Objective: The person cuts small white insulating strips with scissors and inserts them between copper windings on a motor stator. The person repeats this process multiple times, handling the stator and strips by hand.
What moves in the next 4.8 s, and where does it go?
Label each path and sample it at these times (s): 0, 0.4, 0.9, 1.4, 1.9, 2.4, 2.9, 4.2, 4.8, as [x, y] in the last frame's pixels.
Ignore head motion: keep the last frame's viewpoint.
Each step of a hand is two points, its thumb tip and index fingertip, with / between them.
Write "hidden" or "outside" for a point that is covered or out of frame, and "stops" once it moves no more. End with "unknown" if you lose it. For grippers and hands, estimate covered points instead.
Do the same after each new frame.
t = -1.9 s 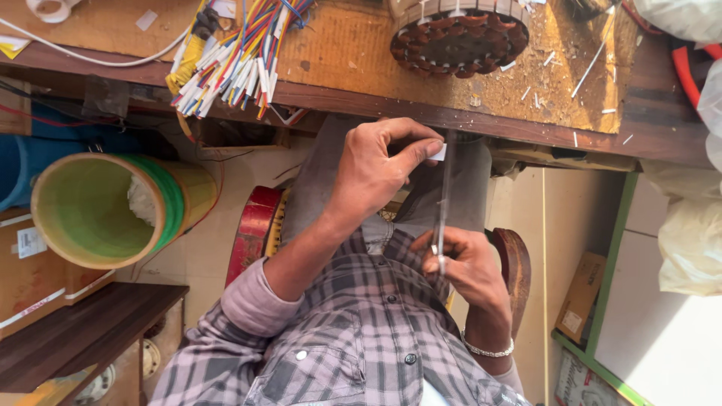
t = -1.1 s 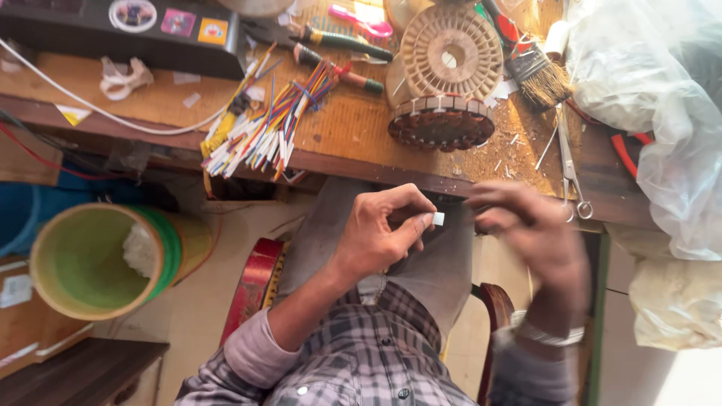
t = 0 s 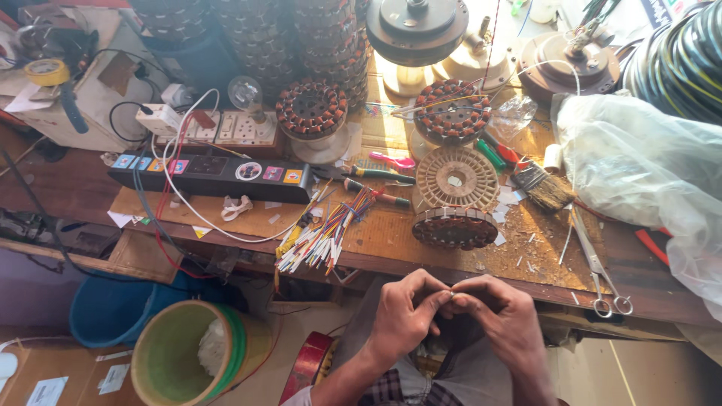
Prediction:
copper-wound motor stator: [455, 228] [455, 228] [455, 228] [455, 228] [455, 228] [455, 228] [455, 228] [467, 234] [471, 238]
small white insulating strip: [452, 294] hidden hidden hidden [428, 298] [433, 297] [454, 327] [472, 232] [475, 229]
left hand: [446, 293]/[446, 294] [445, 286]/[444, 280] [455, 293]/[455, 284] [432, 292]/[432, 287] [424, 302]/[425, 302] [428, 296]/[425, 288] [443, 326]/[446, 302] [468, 241]/[471, 212] [474, 244]/[480, 211]
right hand: [459, 298]/[456, 289] [456, 285]/[454, 281] [464, 286]/[471, 273] [439, 296]/[445, 290] [434, 305]/[436, 296] [437, 303]/[439, 295] [465, 328]/[467, 327] [481, 228]/[480, 226] [481, 233]/[484, 221]

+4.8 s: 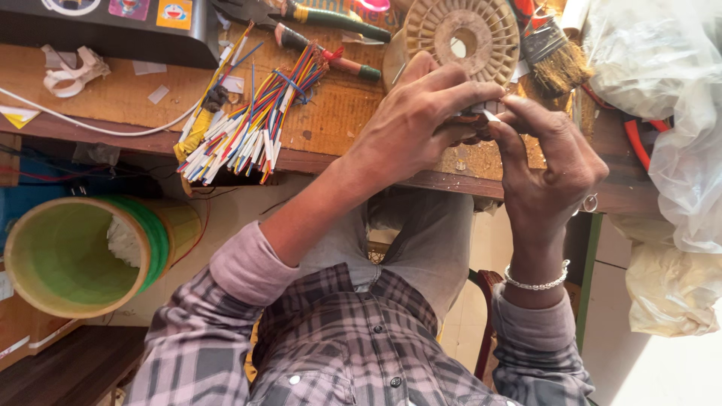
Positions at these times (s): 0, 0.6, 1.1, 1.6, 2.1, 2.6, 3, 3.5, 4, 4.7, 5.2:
copper-wound motor stator: [465, 122] [468, 121] [462, 121] [455, 126] [446, 124] [452, 122] [456, 119] [463, 123] [461, 114] [455, 120] [443, 131]
small white insulating strip: [491, 116] [490, 127] [487, 121] [471, 131] [459, 133] [466, 130] [469, 128] [470, 134] [470, 125] [463, 132] [456, 142]
left hand: [473, 133]/[500, 84] [476, 137]/[500, 63] [477, 138]/[497, 65] [460, 137]/[457, 93] [450, 137]/[458, 100] [460, 135]/[463, 100] [462, 134]/[458, 102] [463, 137]/[464, 103] [461, 133]/[455, 104] [459, 141]/[466, 112] [455, 156]/[455, 101]
right hand: [495, 123]/[512, 107] [500, 127]/[509, 128] [495, 122]/[502, 123] [481, 129]/[491, 126] [470, 131]/[474, 126] [477, 133]/[480, 129] [476, 136]/[475, 132] [476, 134]/[472, 132] [479, 129]/[480, 127] [470, 135]/[475, 131] [449, 148]/[473, 111]

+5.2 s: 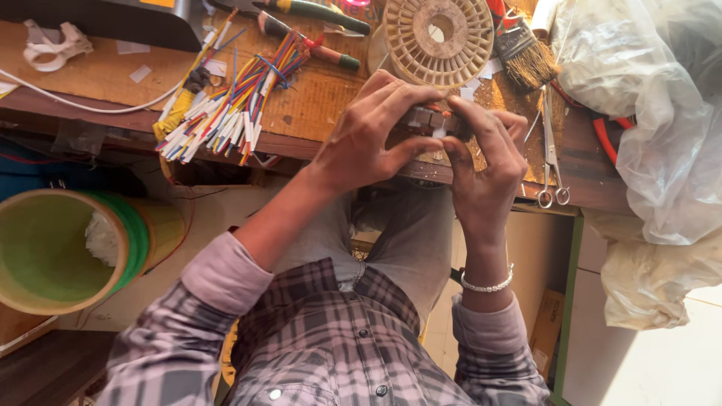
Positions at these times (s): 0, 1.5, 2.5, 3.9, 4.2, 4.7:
copper-wound motor stator: [426, 121] [425, 142] [425, 150] [429, 131] [433, 112] [426, 115]
small white insulating strip: [439, 132] hidden [445, 156] [441, 137] hidden hidden
left hand: [438, 146]/[437, 91] [431, 155]/[421, 125] [447, 161]/[432, 131] [436, 152]/[439, 127] [426, 117]/[449, 84] [427, 126]/[436, 84]
right hand: [432, 137]/[455, 101] [439, 158]/[454, 129] [438, 162]/[454, 139] [489, 76]/[485, 73] [437, 141]/[464, 93] [442, 119]/[464, 84]

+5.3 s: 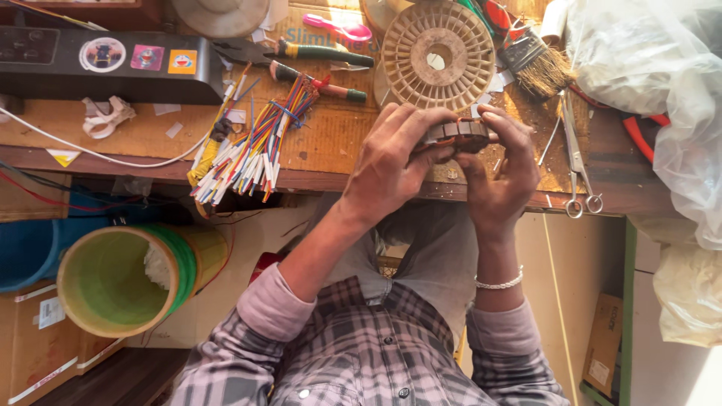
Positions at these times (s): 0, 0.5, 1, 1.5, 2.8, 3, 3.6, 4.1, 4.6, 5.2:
steel scissors: [574, 156] [574, 156] [574, 156] [574, 156] [583, 161] [584, 165] [574, 203] [477, 245] [448, 244] [442, 248]
copper-wound motor stator: [451, 134] [446, 124] [443, 134] [430, 122] [440, 127] stops
small white insulating strip: [481, 132] [481, 132] [481, 132] [481, 132] [481, 132] [484, 136] [483, 194] [473, 208] [445, 204] [436, 203]
left hand: [445, 150]/[450, 113] [438, 138]/[451, 96] [445, 135]/[462, 98] [414, 124]/[425, 105] [492, 201]/[499, 141] [494, 188]/[480, 133] [473, 196]/[478, 191] [462, 208]/[469, 198] [443, 197]/[443, 198] [434, 197]/[434, 198]
right hand: [454, 154]/[487, 115] [447, 153]/[469, 124] [457, 148]/[468, 128] [444, 140]/[451, 112] [578, 200]/[593, 192] [581, 205]/[598, 200] [554, 225]/[582, 194] [449, 304]/[442, 259] [438, 311]/[427, 278] [433, 311]/[422, 283]

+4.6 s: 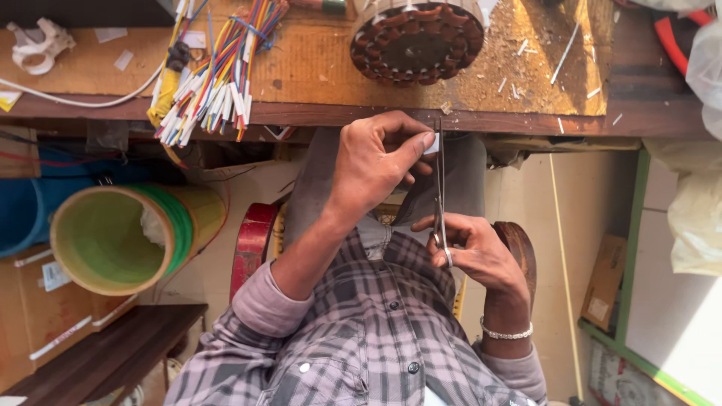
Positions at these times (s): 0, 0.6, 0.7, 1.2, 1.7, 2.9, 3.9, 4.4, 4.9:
steel scissors: [439, 192] [432, 198] [433, 199] [446, 194] [463, 188] [443, 193] [586, 137] [580, 76] [580, 76]
small white insulating strip: [432, 143] [423, 144] [422, 145] [411, 135] [413, 157] [444, 156] [416, 128] [432, 150] [451, 169]
left hand: [429, 136]/[430, 138] [419, 138]/[421, 140] [419, 137]/[421, 139] [403, 131]/[409, 127] [403, 161]/[413, 150] [438, 150]/[440, 144] [404, 137]/[411, 109] [415, 151]/[423, 142] [442, 170]/[442, 164]
right hand: [430, 265]/[419, 232] [425, 266]/[414, 239] [424, 266]/[414, 241] [432, 261]/[422, 239] [437, 249]/[429, 218] [422, 270]/[409, 233] [541, 205]/[549, 168] [583, 121]/[570, 94] [452, 171]/[456, 154]

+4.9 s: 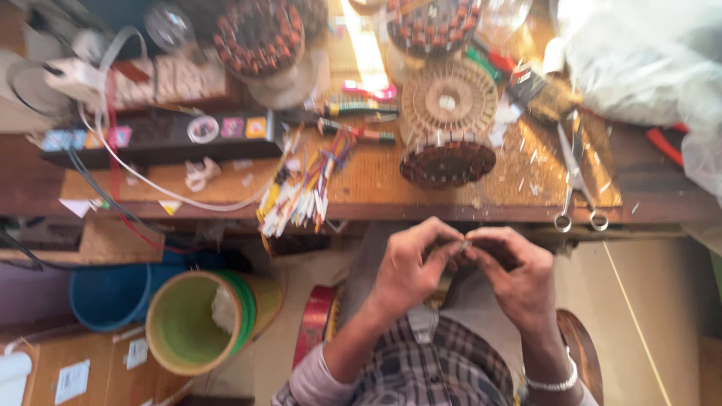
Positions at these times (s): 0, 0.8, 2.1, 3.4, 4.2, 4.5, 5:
small white insulating strip: [465, 244] hidden [488, 244] hidden [476, 296] [484, 241] [496, 146]
left hand: [457, 244]/[457, 239] [453, 266]/[454, 262] [479, 257]/[477, 251] [465, 261]/[457, 257] [473, 303]/[467, 285] [466, 287]/[461, 273] [454, 186]/[455, 149]
right hand: [468, 246]/[470, 233] [472, 275]/[471, 266] [490, 239]/[499, 224] [469, 261]/[478, 256] [490, 286]/[486, 282] [485, 276]/[484, 275] [497, 147]/[511, 146]

